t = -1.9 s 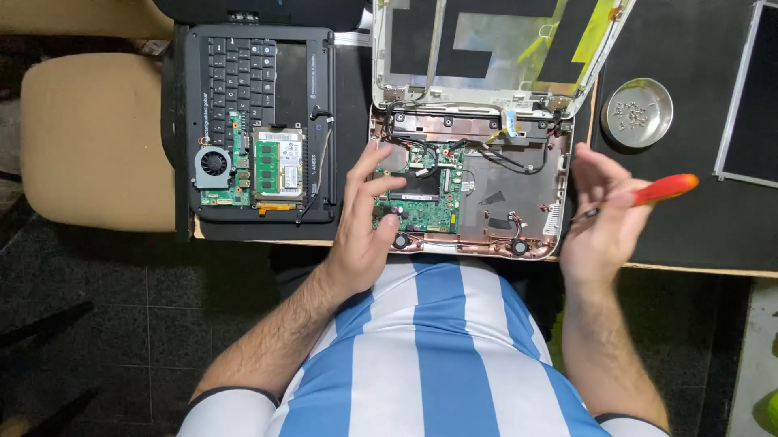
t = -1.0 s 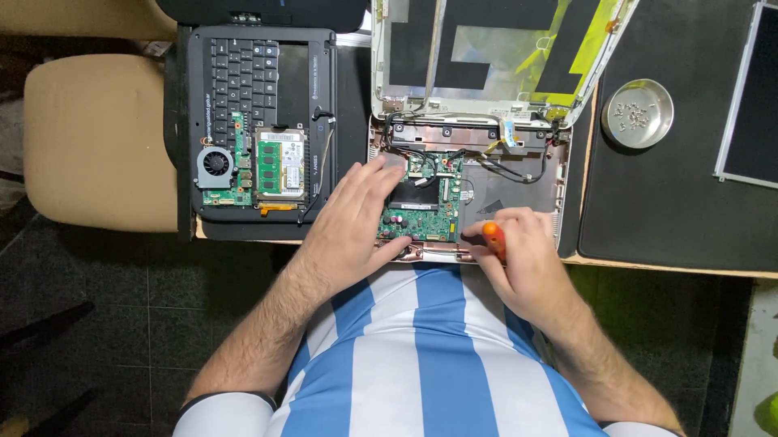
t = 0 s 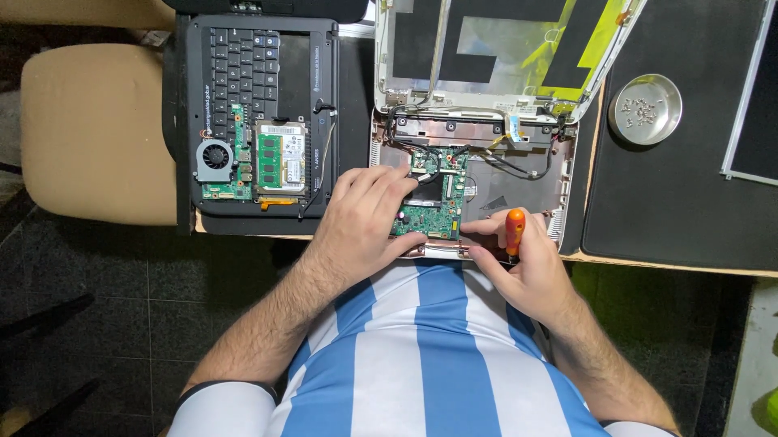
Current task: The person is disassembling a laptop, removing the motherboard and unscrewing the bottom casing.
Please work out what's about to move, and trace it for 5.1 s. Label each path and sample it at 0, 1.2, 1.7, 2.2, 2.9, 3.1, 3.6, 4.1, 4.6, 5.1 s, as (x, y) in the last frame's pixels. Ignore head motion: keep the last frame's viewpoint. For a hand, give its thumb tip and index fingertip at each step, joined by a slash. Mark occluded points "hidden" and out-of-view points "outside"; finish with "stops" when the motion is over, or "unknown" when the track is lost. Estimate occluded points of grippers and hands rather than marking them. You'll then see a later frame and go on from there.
green motherboard: (428, 199) (425, 207) (423, 212) (410, 222) (427, 207) (438, 196) (433, 214) (294, 89) (260, 36) (276, 53)
orange-red screwdriver: (514, 233) (528, 223) (548, 202) (544, 195) (526, 213) (547, 203) (541, 170) (403, 110) (328, 28) (336, 33)
left hand: (421, 235)/(417, 182) (426, 239)/(394, 174) (417, 240)/(386, 177) (408, 255)/(381, 192) (435, 254)/(398, 199) (444, 259)/(401, 199) (375, 209)/(384, 192) (230, 105)/(235, 106) (206, 34)/(205, 22) (226, 51)/(224, 44)
right hand: (469, 249)/(486, 241) (473, 235)/(510, 236) (482, 230)/(519, 213) (485, 224)/(516, 208) (471, 253)/(504, 235) (481, 219)/(519, 218) (482, 195)/(521, 188) (349, 170)/(355, 97) (291, 82)/(313, 58) (301, 91)/(323, 67)

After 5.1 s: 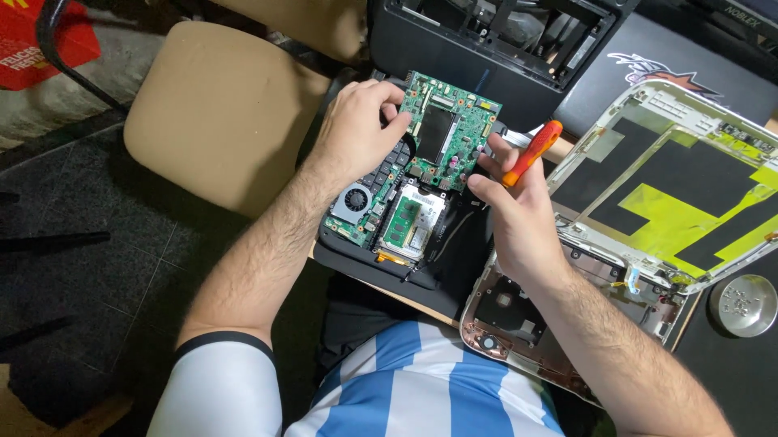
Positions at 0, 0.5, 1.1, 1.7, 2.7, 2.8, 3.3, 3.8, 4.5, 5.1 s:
white laptop with orange star sticker: (611, 257) (611, 257) (611, 257) (611, 257) (609, 269) (609, 269) (602, 256) (609, 261) (603, 280) (604, 298)
orange-red screwdriver: (532, 154) (529, 157) (509, 277) (576, 358) (759, 382) (774, 378) outside outside outside outside
left hand: (405, 114)/(403, 106) (402, 127)/(401, 106) (355, 246)/(323, 207) (439, 304)/(432, 298) (547, 303)/(532, 254) (557, 292)/(539, 240) (573, 182)/(551, 127) (583, 192)/(582, 124) (548, 201)/(566, 202) (602, 223)/(599, 209)
right hand: (474, 183)/(505, 173) (471, 189)/(492, 160) (463, 319)/(463, 276) (550, 364)/(541, 382) (682, 354)/(713, 375) (706, 344)/(737, 372) (777, 310)/outside outside outside outside

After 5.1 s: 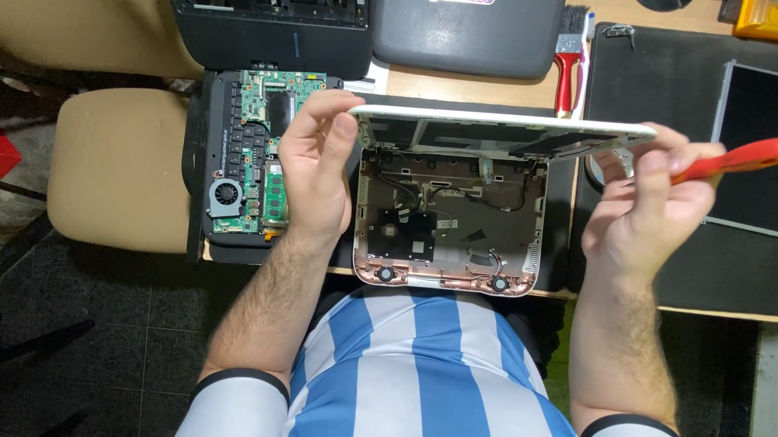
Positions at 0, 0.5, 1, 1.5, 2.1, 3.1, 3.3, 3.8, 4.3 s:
white laptop with orange star sticker: (456, 194) (453, 203) (460, 214) (450, 220) (448, 216) (439, 183) stops
orange-red screwdriver: (723, 163) (709, 136) (658, 239) (598, 265) (573, 209) (570, 221) stops
round metal dish of screws: (604, 168) (604, 168) (604, 168) (604, 168) (604, 168) (611, 158) (612, 160) (611, 229) (606, 252)
left hand: (350, 116)/(358, 107) (357, 135)/(345, 154) (363, 255)/(349, 243) (371, 263)/(372, 254) (440, 287)/(432, 227) (427, 238)/(416, 196) (428, 233)/(417, 195) (428, 231)/(415, 192) (431, 248)/(416, 192)
right hand: (658, 152)/(673, 170) (649, 154)/(650, 163) (583, 283)/(614, 249) (524, 276)/(570, 276) (565, 221)/(579, 212) (590, 171)/(616, 126) (590, 179)/(609, 137) (595, 252)/(607, 197) (564, 255)/(593, 196)

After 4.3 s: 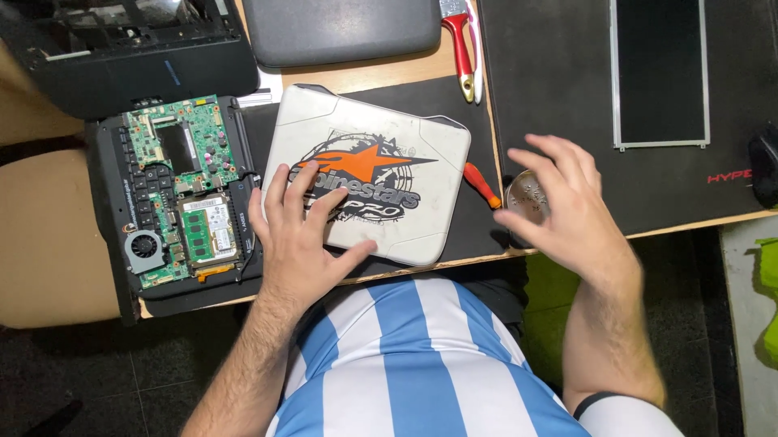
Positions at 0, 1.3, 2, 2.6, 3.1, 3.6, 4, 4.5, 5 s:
white laptop with orange star sticker: (365, 176) (520, 92) (571, 84) (565, 72) (562, 68) (557, 70) (566, 67) stops
bare LCD panel: (660, 70) (660, 70) (660, 70) (660, 70) (660, 70) (660, 70) (673, 54) (696, 45) (693, 52)
left hand: (373, 246)/(341, 194) (421, 247)/(391, 180) (510, 185)/(538, 153) (529, 151)/(529, 142) (512, 130)/(528, 133) (501, 167)/(514, 139) (507, 158)/(513, 142) (503, 168)/(508, 158) (485, 195)/(483, 187)
right hand: (500, 219)/(511, 154) (616, 125)/(633, 82) (647, 114)/(658, 83) (633, 106)/(646, 72) (621, 114)/(640, 75) (612, 114)/(640, 81) (653, 137)/(650, 98) (668, 106)/(674, 67) (513, 246)/(546, 183)

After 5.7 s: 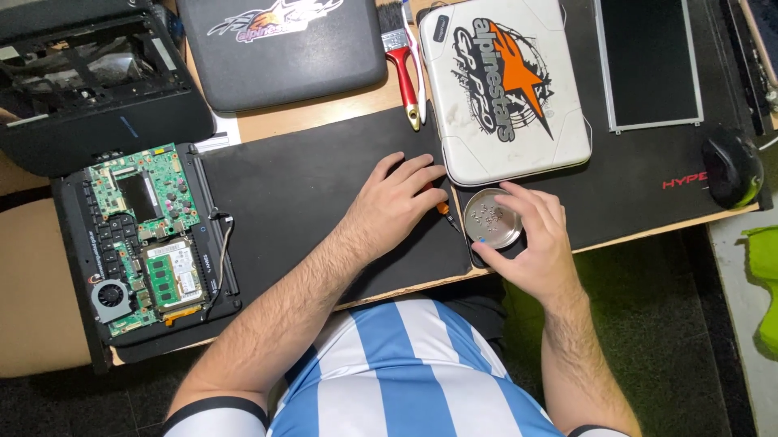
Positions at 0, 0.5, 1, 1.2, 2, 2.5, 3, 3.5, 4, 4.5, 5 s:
orange-red screwdriver: (442, 209) (434, 217) (373, 234) (400, 222) (444, 207) (444, 207) (444, 207) (444, 207) (436, 201) (427, 195) (420, 194)
round metal dish of screws: (492, 218) (483, 220) (455, 236) stops
dark grey laptop with winged star sticker: (281, 36) (281, 36) (281, 36) (281, 36) (281, 36) (281, 36) (287, 41) (309, 48) (316, 188) (306, 242) (315, 238)
left hand: (431, 199)/(438, 196) (419, 205)/(419, 208) (367, 248)/(362, 232) (305, 261)/(302, 252) (280, 249)/(264, 223) (319, 137)/(283, 71) (336, 165)/(285, 84) (302, 154)/(264, 89) (248, 234)/(253, 205) (253, 274)/(255, 245) (286, 298)/(223, 230)
right hand: (474, 242)/(497, 197) (474, 236)/(492, 208) (376, 223)/(375, 199) (384, 210)/(388, 164) (361, 156)/(378, 100) (350, 70)/(392, 56) (353, 64)/(368, 59) (381, 52)/(379, 46) (420, 183)/(413, 165) (432, 206)/(438, 177) (434, 197)/(430, 182)

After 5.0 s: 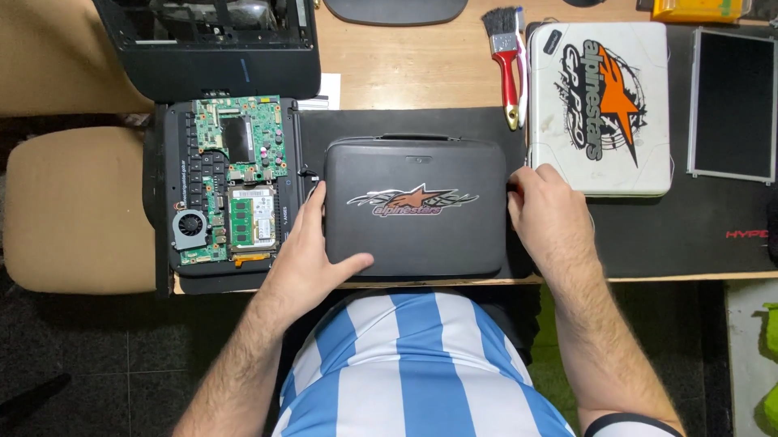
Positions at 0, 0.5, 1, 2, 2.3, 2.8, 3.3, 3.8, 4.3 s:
orange-red screwdriver: (515, 188) (519, 188) (517, 215) stops
dark grey laptop with winged star sticker: (415, 208) (418, 208) (416, 209) (412, 205) (410, 167) (411, 163) (410, 185) (410, 202) (408, 207)
left hand: (368, 259)/(321, 184) (354, 282)/(346, 204) (339, 278)/(364, 215) (292, 199)/(343, 162) (302, 51)/(318, 90) (329, 157)/(297, 84) (338, 184)/(299, 107) (337, 199)/(302, 127) (319, 142)/(316, 110)
right hand: (518, 196)/(515, 182) (516, 199)/(513, 184) (486, 271)/(517, 235) (480, 276)/(525, 232) (476, 283)/(498, 241) (477, 232)/(508, 178) (478, 174)/(512, 119) (483, 194)/(513, 145) (510, 157)/(514, 127)

